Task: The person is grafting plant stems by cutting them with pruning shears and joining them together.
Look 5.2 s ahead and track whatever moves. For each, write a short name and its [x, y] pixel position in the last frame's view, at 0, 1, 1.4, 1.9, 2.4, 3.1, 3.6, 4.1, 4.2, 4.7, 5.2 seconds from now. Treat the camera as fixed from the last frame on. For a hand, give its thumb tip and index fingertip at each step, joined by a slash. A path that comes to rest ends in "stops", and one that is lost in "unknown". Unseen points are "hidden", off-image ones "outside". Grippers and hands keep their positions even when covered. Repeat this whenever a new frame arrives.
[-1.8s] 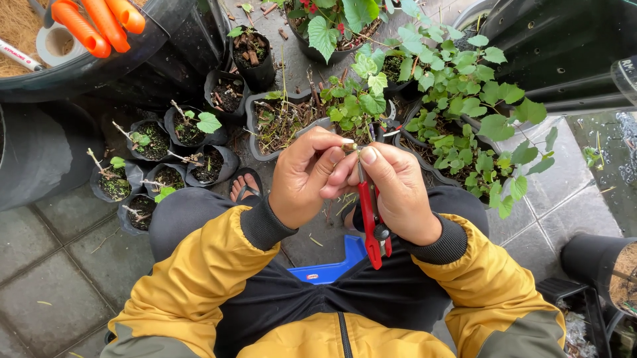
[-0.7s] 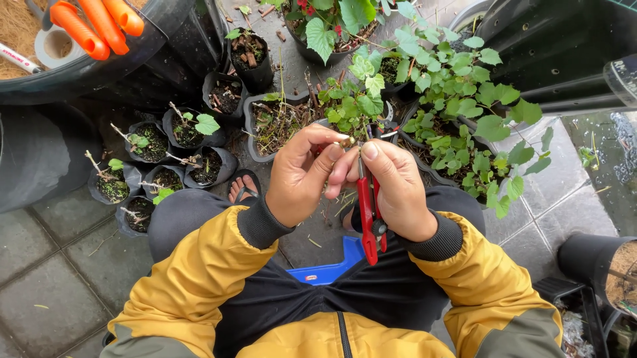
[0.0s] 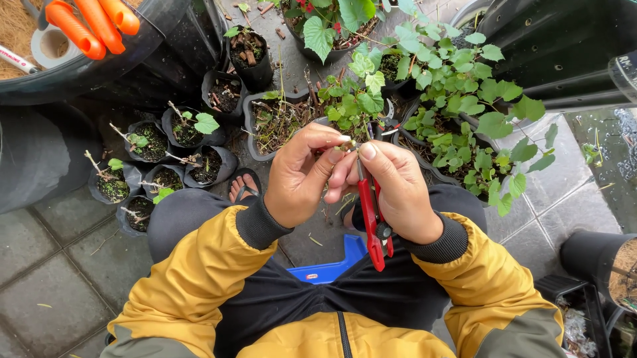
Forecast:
red utility knife: [370, 210] [370, 212] [370, 212] [371, 212] [371, 212] [373, 213] [374, 201] [362, 184] [361, 180] [361, 169] [386, 145]
thin green-brown stem cutting: [346, 146] [349, 150] [349, 152] [353, 155] [346, 150] [351, 152] [350, 148] [317, 112] [317, 109] [313, 125] [351, 117]
left hand: [337, 146]/[344, 140] [342, 151]/[346, 146] [342, 152]/[347, 148] [342, 153]/[353, 157] [333, 149]/[343, 142] [339, 154]/[346, 149] [333, 146]/[349, 143] [314, 122]/[317, 104] [314, 120]/[312, 99] [311, 116]/[297, 86] [321, 130]/[310, 94]
right hand: [361, 145]/[347, 181] [364, 150]/[351, 183] [365, 149]/[352, 181] [369, 150]/[353, 184] [365, 148]/[348, 186] [361, 150]/[341, 190] [378, 142]/[356, 179] [332, 158]/[344, 174] [329, 165]/[343, 172] [330, 153]/[338, 136] [360, 120]/[376, 97]

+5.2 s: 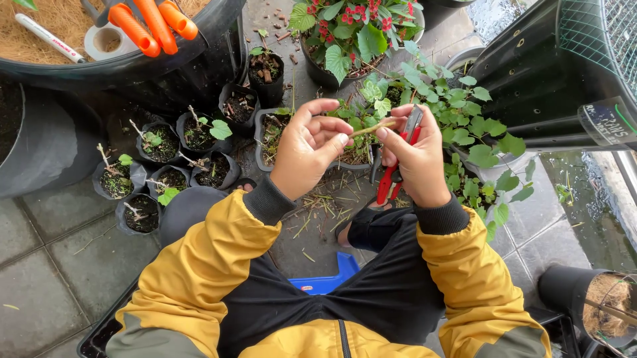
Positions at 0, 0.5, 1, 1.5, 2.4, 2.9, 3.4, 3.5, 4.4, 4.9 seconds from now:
red utility knife: [400, 155] [410, 151] [413, 149] [401, 161] [377, 136] [372, 147] [371, 149] [371, 150] [395, 129] [369, 149]
thin green-brown stem cutting: [372, 128] [378, 139] [383, 134] [357, 111] [358, 105] [365, 115] stops
left hand: [345, 138]/[339, 106] [344, 134]/[357, 149] [361, 156]/[362, 150] [347, 134]/[356, 129] [340, 127]/[349, 122] [341, 133]/[351, 127] [342, 137]/[352, 133] [343, 138]/[353, 134] [344, 144]/[352, 140] [341, 139]/[349, 136]
right hand: [379, 131]/[395, 113] [394, 128]/[411, 103] [395, 125]/[413, 99] [413, 128]/[383, 135] [365, 124]/[361, 142] [363, 136]/[358, 149] [365, 139]/[361, 151] [364, 137]/[360, 151] [391, 117]/[382, 133] [364, 139]/[360, 155]

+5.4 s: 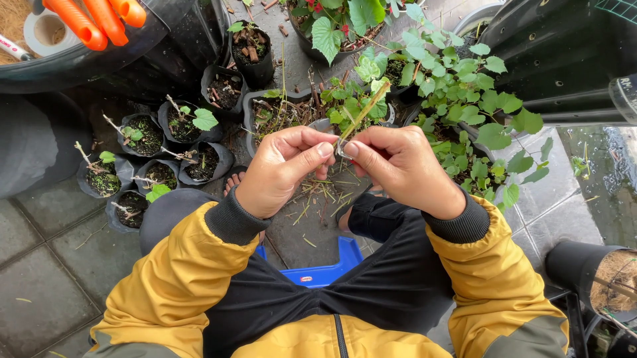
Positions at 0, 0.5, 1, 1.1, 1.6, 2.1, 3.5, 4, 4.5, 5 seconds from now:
red utility knife: [358, 155] [368, 150] [383, 137] [384, 132] [498, 83] [340, 160] [366, 153] [371, 147] [537, 74] [353, 158]
thin green-brown stem cutting: [358, 119] [360, 118] [362, 116] [364, 116] [356, 123] [352, 122] [357, 123] [357, 120] [349, 140] [338, 122]
left hand: [329, 146]/[338, 140] [327, 147]/[337, 140] [329, 146]/[340, 138] [329, 145]/[340, 138] [326, 152]/[337, 144] [318, 148]/[330, 141] [322, 153]/[333, 146] [323, 150]/[334, 143] [317, 162]/[326, 160] [306, 148]/[317, 141]
right hand: [354, 144]/[352, 163] [362, 135]/[359, 149] [373, 121]/[369, 132] [379, 116]/[374, 127] [537, 39]/[500, 50] [336, 150]/[337, 176] [357, 132]/[356, 154] [363, 124]/[360, 142] [580, 18]/[556, 30] [341, 137]/[333, 157]

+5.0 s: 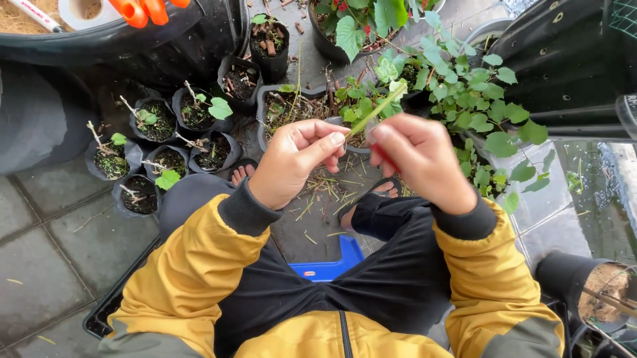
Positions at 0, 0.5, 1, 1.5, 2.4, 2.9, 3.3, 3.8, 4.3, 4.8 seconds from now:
red utility knife: [386, 149] [366, 157] [370, 155] [374, 151] [422, 140] [429, 119] [414, 122] [391, 146] [362, 155] [372, 148]
thin green-brown stem cutting: [372, 114] [378, 118] [378, 116] [377, 114] [373, 119] [363, 124] [366, 133] [371, 112] stops
right hand: [376, 128]/[365, 147] [362, 145]/[358, 168] [365, 138]/[362, 162] [372, 132]/[367, 152] [418, 91]/[407, 126] [425, 82]/[416, 83] [402, 96]/[402, 100] [388, 120]/[375, 132] [361, 143]/[358, 163] [367, 129]/[366, 154]

